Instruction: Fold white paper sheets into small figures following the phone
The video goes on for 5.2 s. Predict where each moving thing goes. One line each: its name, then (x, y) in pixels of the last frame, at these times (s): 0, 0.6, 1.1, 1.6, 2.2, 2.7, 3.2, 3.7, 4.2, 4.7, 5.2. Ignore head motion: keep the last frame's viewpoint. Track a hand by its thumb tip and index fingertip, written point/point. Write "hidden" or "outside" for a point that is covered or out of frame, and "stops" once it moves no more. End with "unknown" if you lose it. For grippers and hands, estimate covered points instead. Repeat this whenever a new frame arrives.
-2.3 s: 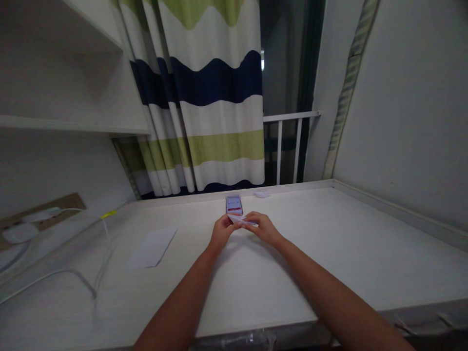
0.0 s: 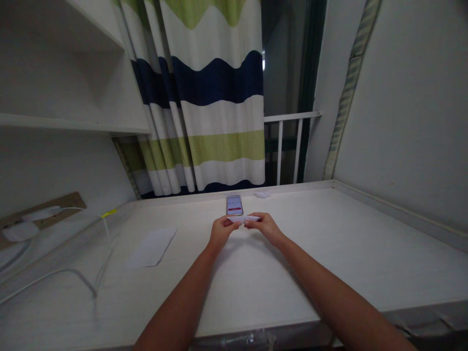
left hand: (243, 223)/(240, 218) (241, 223)/(238, 215) (241, 222)/(239, 216) (239, 220)/(239, 216) (241, 220)/(241, 220) (243, 222)/(242, 217) (240, 219)/(241, 220) (234, 215)/(237, 216) (231, 213)/(235, 215) (229, 212)/(231, 214) (235, 215)/(237, 213)

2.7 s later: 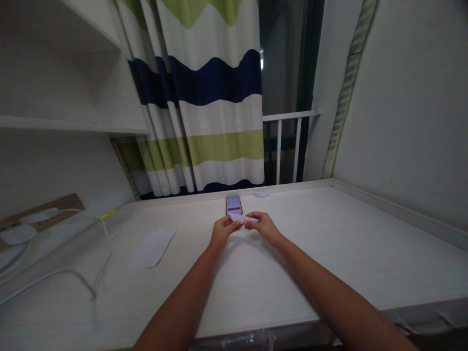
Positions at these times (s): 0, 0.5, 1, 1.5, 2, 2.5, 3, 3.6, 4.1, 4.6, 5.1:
folded white paper boat: (241, 218) (242, 218) (241, 220) (240, 218) (238, 220) (239, 219) (241, 225) (241, 226) (242, 225) (241, 229) (242, 229)
left hand: (242, 222)/(241, 217) (239, 219)/(240, 220) (234, 215)/(237, 216) (231, 213)/(234, 215) (228, 212)/(231, 214) (235, 215)/(236, 213) (241, 220)/(241, 216) (241, 220)/(241, 215) (241, 222)/(243, 215) (244, 228)/(244, 218) (244, 232)/(244, 219)

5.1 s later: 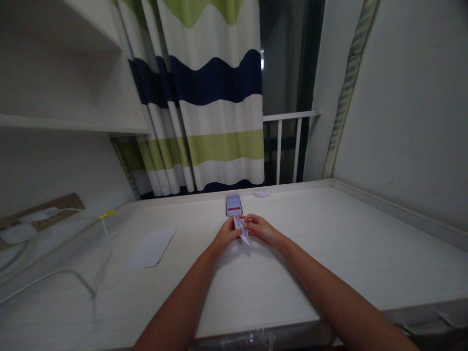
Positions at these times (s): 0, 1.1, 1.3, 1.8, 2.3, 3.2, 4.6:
left hand: (244, 232)/(244, 219) (241, 227)/(241, 217) (240, 224)/(240, 215) (239, 223)/(239, 214) (238, 219)/(240, 212) (242, 229)/(242, 214) (233, 214)/(237, 216)

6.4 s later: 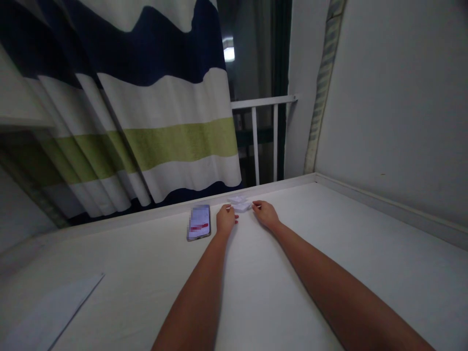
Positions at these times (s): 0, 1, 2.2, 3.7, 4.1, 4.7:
white paper sheet: (48, 317) (48, 317) (48, 317) (192, 243) (197, 249) (197, 254)
right hand: (253, 207)/(252, 204) (256, 209)/(256, 205) (189, 271)/(192, 278) (184, 266)/(189, 261) unknown

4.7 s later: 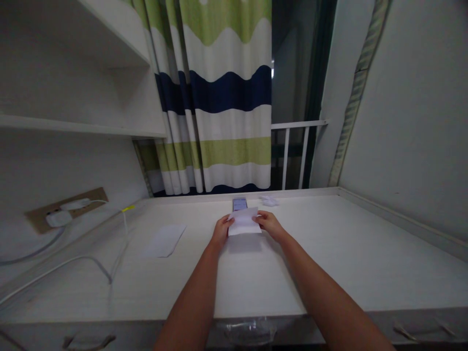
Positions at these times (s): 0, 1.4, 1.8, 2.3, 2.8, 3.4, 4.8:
white paper sheet: (244, 221) (252, 230) (250, 229) (249, 228) (250, 225) (249, 225) (245, 221)
left hand: (237, 220)/(237, 218) (251, 230)/(249, 226) (249, 225)/(247, 225) (248, 224)/(246, 225) (249, 226)/(247, 226) (250, 226)/(249, 225) (246, 222)/(245, 220)
right hand: (252, 219)/(251, 216) (254, 226)/(257, 226) (251, 229)/(249, 228) (251, 225)/(252, 230) (253, 224)/(254, 226) stops

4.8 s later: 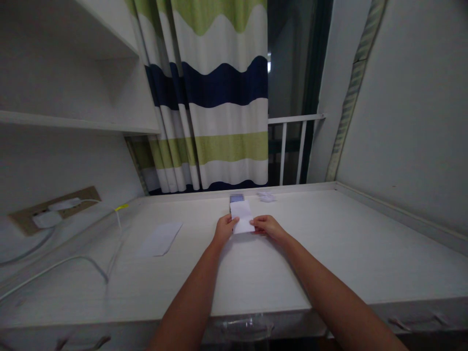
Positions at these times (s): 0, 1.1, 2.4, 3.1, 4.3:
white paper sheet: (242, 217) (239, 215) (246, 222) (248, 226) (250, 227)
left hand: (242, 218)/(241, 216) (238, 216)/(237, 215) (246, 223)/(245, 221) (247, 226)/(246, 225) (248, 227)/(248, 226)
right hand: (249, 223)/(253, 226) (249, 225)/(251, 223) (252, 218)/(254, 218) (254, 214)/(256, 214) (259, 211)/(261, 214)

